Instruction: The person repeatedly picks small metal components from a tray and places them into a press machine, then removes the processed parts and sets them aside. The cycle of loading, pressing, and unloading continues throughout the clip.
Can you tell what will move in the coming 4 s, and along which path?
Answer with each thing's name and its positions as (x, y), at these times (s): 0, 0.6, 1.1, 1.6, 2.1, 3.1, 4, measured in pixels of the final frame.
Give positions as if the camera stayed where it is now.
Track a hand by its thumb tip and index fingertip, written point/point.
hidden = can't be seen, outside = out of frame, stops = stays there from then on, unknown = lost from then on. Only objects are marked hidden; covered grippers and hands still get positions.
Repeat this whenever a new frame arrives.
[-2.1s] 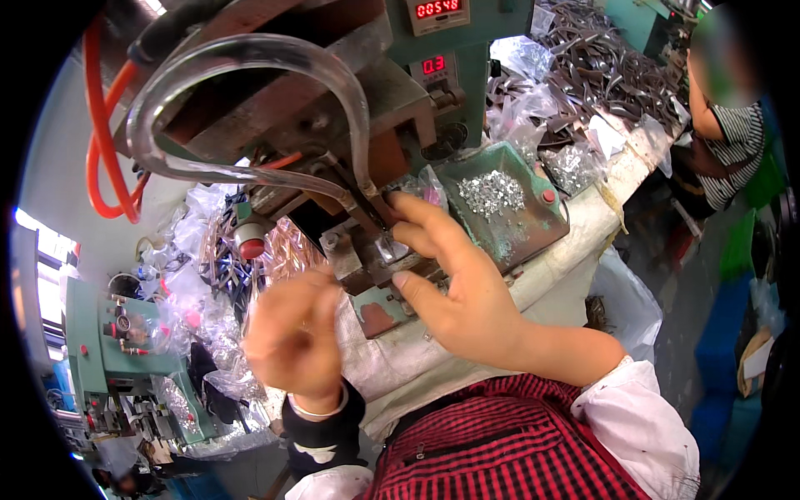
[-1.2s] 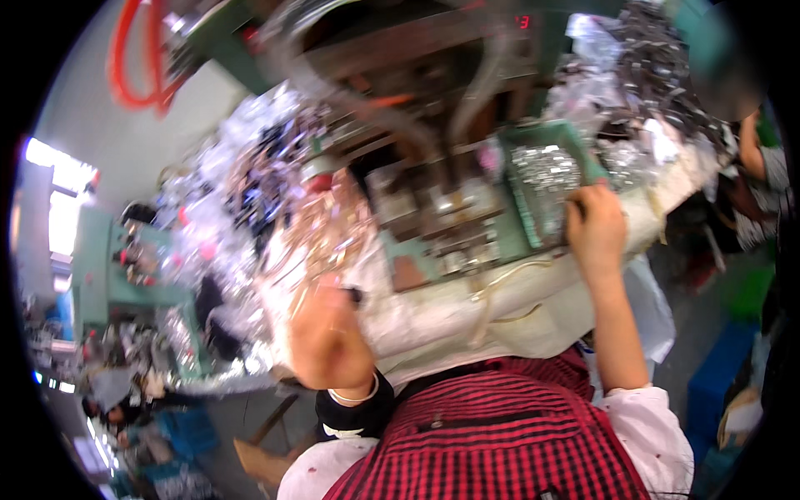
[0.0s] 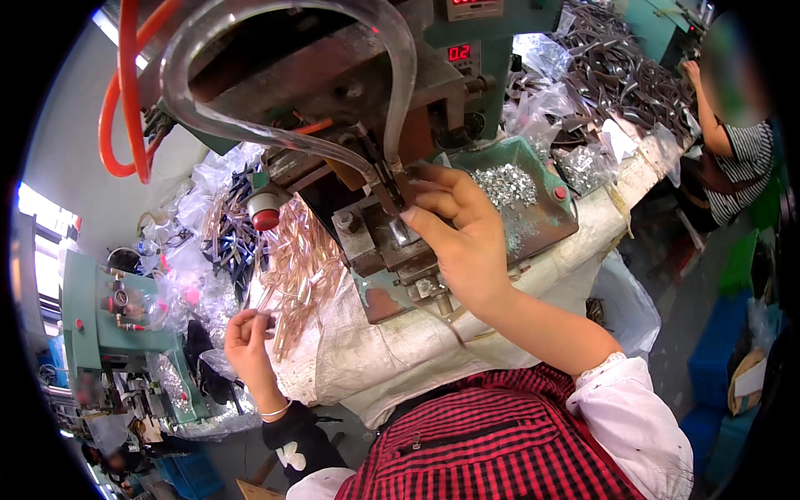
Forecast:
translucent tan eyeglass temple: hidden (446, 322) (450, 313) (445, 299) (445, 299) hidden hidden
translucent tan eyeglass temple: hidden hidden hidden hidden hidden (445, 317) (475, 287)
left hand: (252, 315)/(254, 311) (440, 276)/(444, 273) (419, 323)/(418, 309) (299, 267)/(293, 269) (302, 272)/(294, 278) (439, 273)/(444, 270) (297, 303)/(291, 293)
right hand: (408, 223)/(417, 175) (534, 200)/(531, 180) (525, 214)/(530, 210) (516, 204)/(515, 195) (429, 212)/(431, 181) (529, 189)/(529, 172) (520, 196)/(517, 184)

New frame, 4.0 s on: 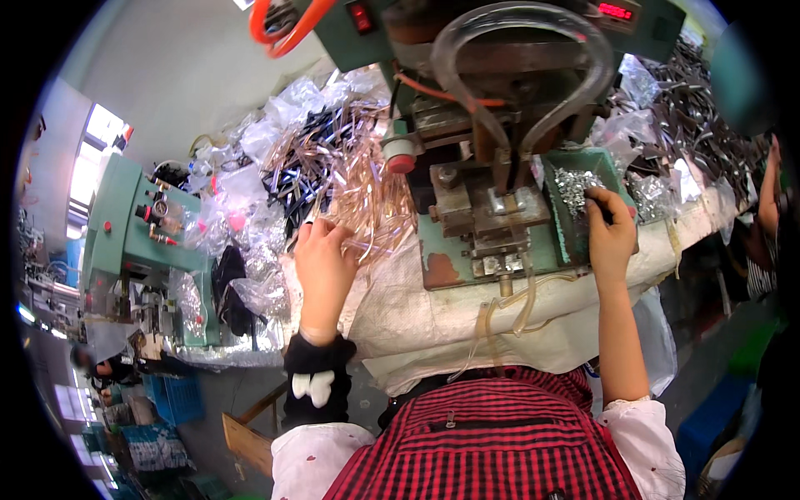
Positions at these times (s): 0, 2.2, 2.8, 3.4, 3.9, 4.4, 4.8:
translucent tan eyeglass temple: hidden hidden hidden (324, 222) (401, 149) (434, 196) (485, 251)
left hand: (352, 253)/(348, 242) (354, 244)/(350, 235) (326, 211)/(319, 199) (320, 217)/(330, 215) (361, 172)/(370, 162) (358, 224)/(350, 203) (449, 230)/(460, 228)
right hand: (592, 205)/(592, 193) (592, 213)/(593, 203) (586, 223)/(584, 209) (512, 218)/(523, 164) (510, 212)/(499, 190) (494, 199)/(500, 190) (502, 221)/(503, 188)

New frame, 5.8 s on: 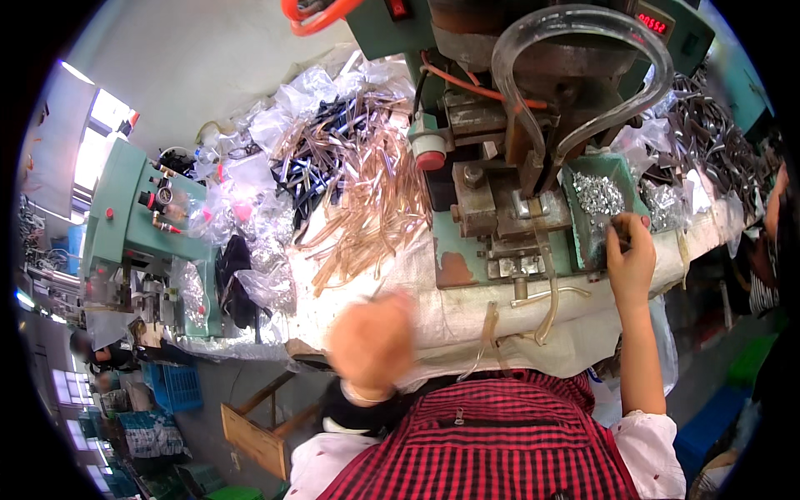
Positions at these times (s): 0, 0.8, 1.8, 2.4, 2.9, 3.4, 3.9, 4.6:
translucent tan eyeglass temple: hidden (363, 197) (542, 305) (549, 290) (549, 290) hidden hidden hidden
translucent tan eyeglass temple: hidden hidden hidden hidden hidden (312, 212) (506, 303) (555, 285)
left hand: (403, 307)/(405, 295) (382, 198)/(381, 184) (537, 258)/(548, 255) (340, 234)/(336, 230) (352, 185)/(351, 177) (307, 200)/(351, 216) (538, 262)/(549, 260) (391, 283)/(392, 275)
right hand: (608, 231)/(614, 224) (558, 195)/(568, 162) (610, 232)/(610, 223) (613, 213)/(614, 204) (591, 233)/(593, 216) (531, 195)/(543, 159) (615, 218)/(614, 203) (611, 232)/(616, 229)

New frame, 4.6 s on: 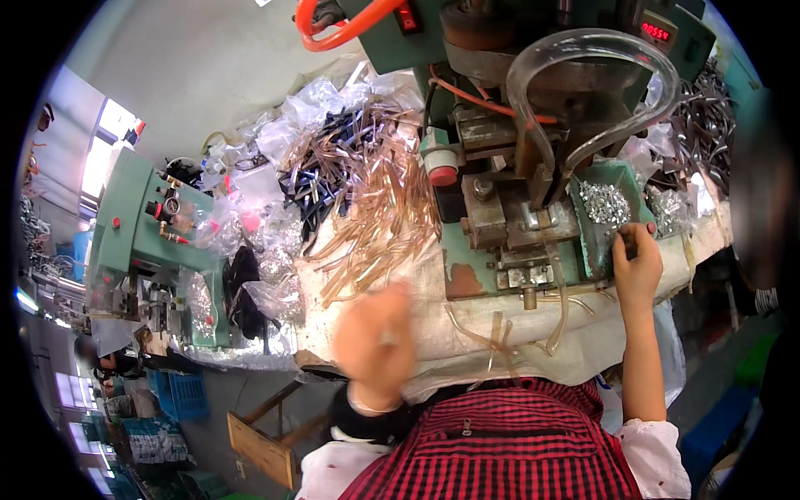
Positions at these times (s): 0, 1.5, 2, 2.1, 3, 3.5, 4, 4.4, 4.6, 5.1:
translucent tan eyeglass temple: hidden (576, 316) (561, 320) (568, 300) (568, 300) hidden hidden hidden hidden hidden
translucent tan eyeglass temple: hidden hidden hidden hidden hidden (498, 249) (552, 321) (553, 316) (560, 298) (560, 298)
left hand: (402, 295)/(403, 288) (549, 276)/(560, 277) (537, 298)/(551, 280) (471, 316)/(473, 305) (396, 262)/(397, 244) (469, 295)/(469, 260) (557, 291)/(559, 278) (555, 296)/(559, 275) (462, 318)/(467, 306) (366, 257)/(363, 252)
right hand: (617, 239)/(622, 236) (608, 195)/(619, 159) (604, 232)/(610, 227) (612, 231)/(617, 228) (546, 200)/(554, 178) (544, 229)/(560, 176) (637, 213)/(635, 198) (602, 242)/(609, 236) stops

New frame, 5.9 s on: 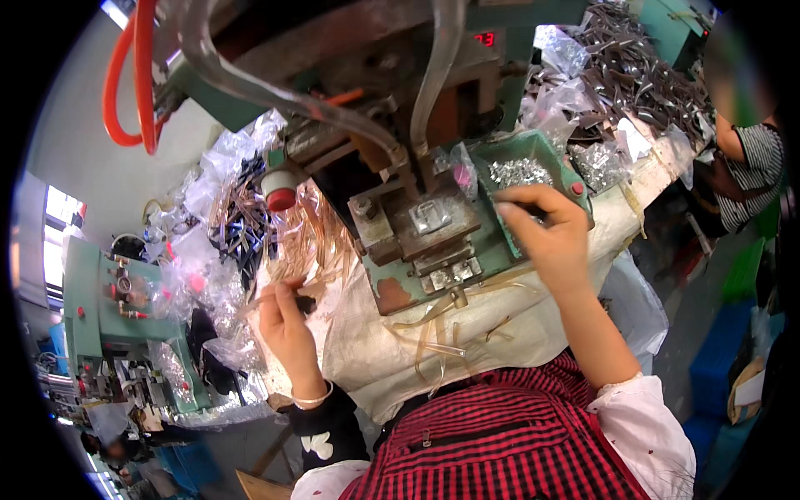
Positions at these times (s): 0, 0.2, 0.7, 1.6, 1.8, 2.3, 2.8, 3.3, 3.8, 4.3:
translucent tan eyeglass temple: (270, 295) (274, 270) (330, 223) (469, 293) (469, 293) (469, 293) hidden hidden hidden hidden
translucent tan eyeglass temple: hidden hidden hidden hidden hidden hidden (260, 280) (444, 312) (458, 309) (447, 289)
left hand: (278, 284)/(298, 281) (274, 257)/(275, 246) (309, 225)/(299, 226) (391, 313)/(383, 312) (279, 293)/(279, 287) (295, 284)/(292, 283) (247, 271)/(273, 269) (452, 265)/(460, 262) (428, 312)/(431, 298) (296, 294)/(294, 294)
right hand: (505, 210)/(502, 197) (438, 203)/(443, 178) (444, 242)/(455, 173) (543, 212)/(546, 205) (545, 194)/(543, 184) (521, 218)/(518, 205) (426, 203)/(440, 158) (542, 161)/(558, 127) (538, 222)/(545, 219) (550, 217)/(553, 210)

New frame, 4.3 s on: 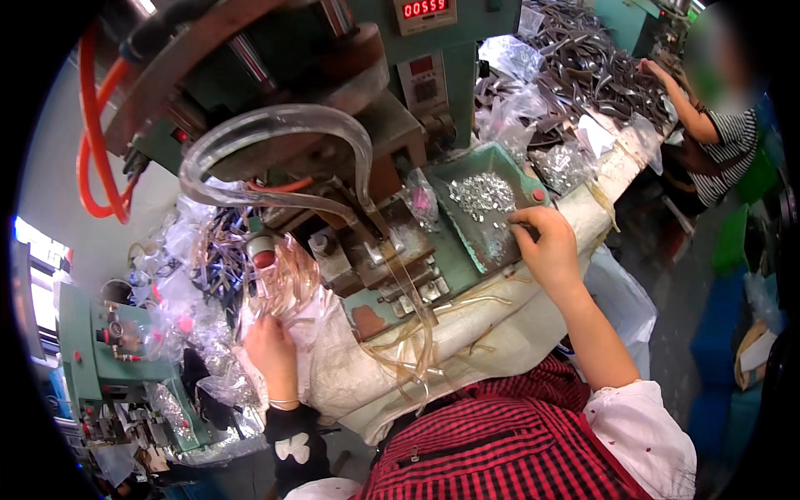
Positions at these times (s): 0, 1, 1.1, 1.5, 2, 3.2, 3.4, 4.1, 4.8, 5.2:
translucent tan eyeglass temple: hidden (230, 325) (209, 319) (274, 291) (430, 324) (427, 314) (427, 314) hidden hidden hidden
translucent tan eyeglass temple: hidden hidden hidden hidden hidden (255, 326) (260, 320) (419, 330) (430, 333) hidden
left hand: (279, 327)/(277, 327) (237, 305)/(252, 302) (212, 295)/(227, 290) (256, 276)/(257, 267) (416, 282)/(422, 285) (261, 328)/(259, 324) (274, 310)/(276, 302) (415, 306)/(409, 298) (426, 288)/(427, 284) (429, 305)/(425, 296)
right hand: (516, 228)/(519, 221) (407, 232)/(408, 204) (387, 236)/(396, 197) (417, 264)/(401, 208) (537, 201)/(523, 175) (515, 224)/(514, 214) (415, 217)/(414, 192) (419, 261)/(398, 197) (514, 187)/(512, 151) (509, 217)/(514, 212)

